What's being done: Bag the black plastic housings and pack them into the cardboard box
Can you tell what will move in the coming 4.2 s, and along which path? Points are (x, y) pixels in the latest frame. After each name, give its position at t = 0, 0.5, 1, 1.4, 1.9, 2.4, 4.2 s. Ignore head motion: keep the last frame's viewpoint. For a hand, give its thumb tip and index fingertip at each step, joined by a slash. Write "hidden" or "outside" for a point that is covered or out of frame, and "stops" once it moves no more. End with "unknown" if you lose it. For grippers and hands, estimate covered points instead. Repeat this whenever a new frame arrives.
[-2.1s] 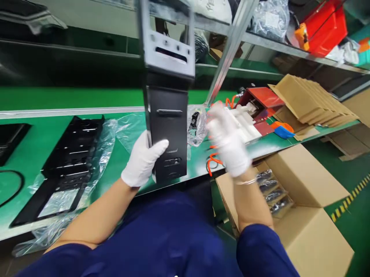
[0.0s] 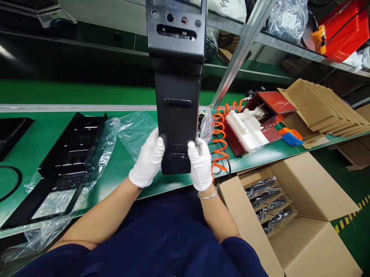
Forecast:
black plastic housing: (177, 81) (168, 87) (182, 80) (176, 84) (183, 89) (174, 105) (163, 107)
left hand: (165, 138)/(171, 125) (160, 135)/(164, 133) (189, 149)/(163, 122) (178, 141)/(169, 125) (181, 140)/(174, 126) unknown
right hand: (188, 142)/(188, 140) (177, 144)/(181, 131) (190, 145)/(200, 130) (188, 143)/(196, 129) (192, 142)/(199, 129) (187, 148)/(191, 130) (173, 179)/(171, 154)

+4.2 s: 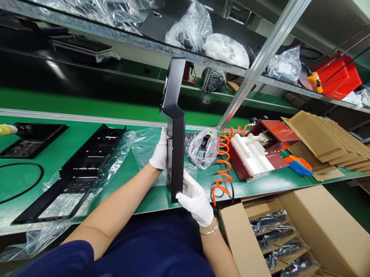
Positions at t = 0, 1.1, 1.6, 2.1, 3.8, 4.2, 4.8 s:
black plastic housing: (176, 127) (177, 138) (171, 135) hidden (205, 161) (207, 173) (267, 210)
clear plastic bag: (147, 150) (147, 150) (147, 150) (147, 150) (147, 150) (147, 150) (160, 157)
right hand: (175, 195)/(176, 169) (190, 184)/(184, 167) (188, 181)/(180, 177) (206, 169)/(202, 159) (253, 173)/(262, 175) (261, 195)/(267, 212) (309, 245)/(316, 265)

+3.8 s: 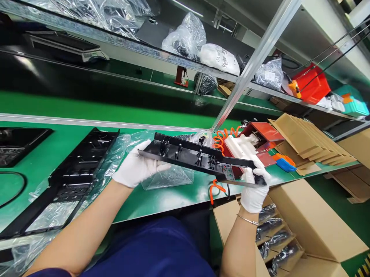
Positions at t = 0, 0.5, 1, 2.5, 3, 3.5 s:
black plastic housing: (203, 162) (205, 173) (260, 204) hidden hidden (246, 206)
clear plastic bag: (162, 171) (162, 171) (157, 159) (151, 145) (155, 163) (152, 157)
left hand: (155, 144)/(165, 143) (158, 147)/(167, 149) (167, 161)/(162, 167) (166, 148)/(162, 150) (184, 188)/(176, 181) (174, 173)/(169, 177)
right hand: (247, 171)/(254, 172) (255, 190)/(260, 206) (296, 231)/(302, 248) unknown

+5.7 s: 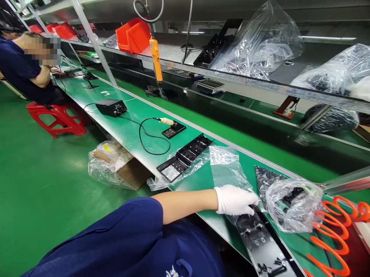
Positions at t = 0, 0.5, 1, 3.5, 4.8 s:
black plastic housing: hidden hidden (301, 271) (243, 213) (235, 196)
clear plastic bag: (232, 181) (235, 185) (256, 178) (240, 206) (234, 196)
left hand: (254, 213)/(253, 207) (273, 235)/(279, 236) (267, 224)/(276, 230) outside (230, 187)/(226, 173)

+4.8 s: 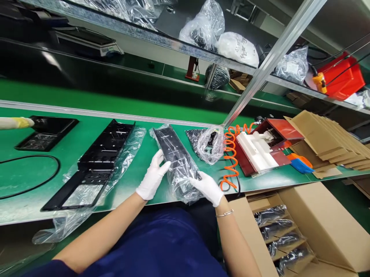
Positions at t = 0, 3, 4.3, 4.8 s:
black plastic housing: (178, 163) (265, 202) hidden (258, 206)
clear plastic bag: (177, 163) (265, 202) hidden (258, 206)
left hand: (170, 159)/(163, 149) (225, 209)/(224, 206) (134, 155)/(129, 146) unknown
right hand: (189, 176)/(190, 175) (252, 202)/(255, 204) unknown

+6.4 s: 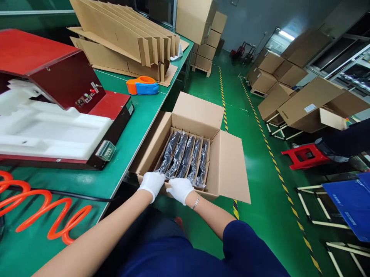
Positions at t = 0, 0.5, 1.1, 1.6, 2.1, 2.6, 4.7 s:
black plastic housing: (168, 152) (171, 155) (172, 156) (175, 170) (164, 170) (159, 167) (163, 172)
clear plastic bag: (168, 152) (171, 155) (172, 156) (174, 172) (163, 173) (158, 169) (162, 174)
bagged black plastic housing: hidden hidden hidden (163, 157) (173, 158) (180, 158) (195, 169)
left hand: (157, 178)/(159, 180) (156, 181)/(159, 183) (168, 186)/(170, 174) (163, 173)/(156, 163) (157, 174)/(160, 166) (151, 170)/(151, 160) (155, 175)/(158, 169)
right hand: (167, 190)/(171, 187) (168, 165)/(171, 167) (179, 154)/(179, 144) (183, 171)/(187, 159) (188, 161)/(185, 157) (174, 163)/(179, 158) (197, 170)/(202, 156)

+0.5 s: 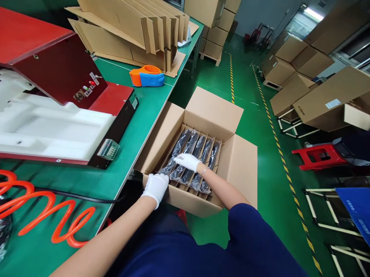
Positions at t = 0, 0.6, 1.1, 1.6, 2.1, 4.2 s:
black plastic housing: (176, 152) (177, 153) (180, 169) (169, 169) (163, 165) (167, 172)
clear plastic bag: (176, 152) (177, 153) (179, 171) (168, 172) (162, 167) (166, 174)
bagged black plastic housing: hidden hidden (168, 156) (178, 155) (185, 155) (201, 170)
left hand: (161, 179)/(163, 181) (172, 186)/(175, 174) (168, 173)/(160, 161) (162, 174)/(165, 165) (156, 170)/(156, 158) (159, 177)/(162, 169)
right hand: (173, 163)/(176, 165) (184, 151)/(185, 141) (189, 171)/(192, 158) (194, 161)/(191, 155) (179, 160)/(184, 155) (204, 172)/(209, 156)

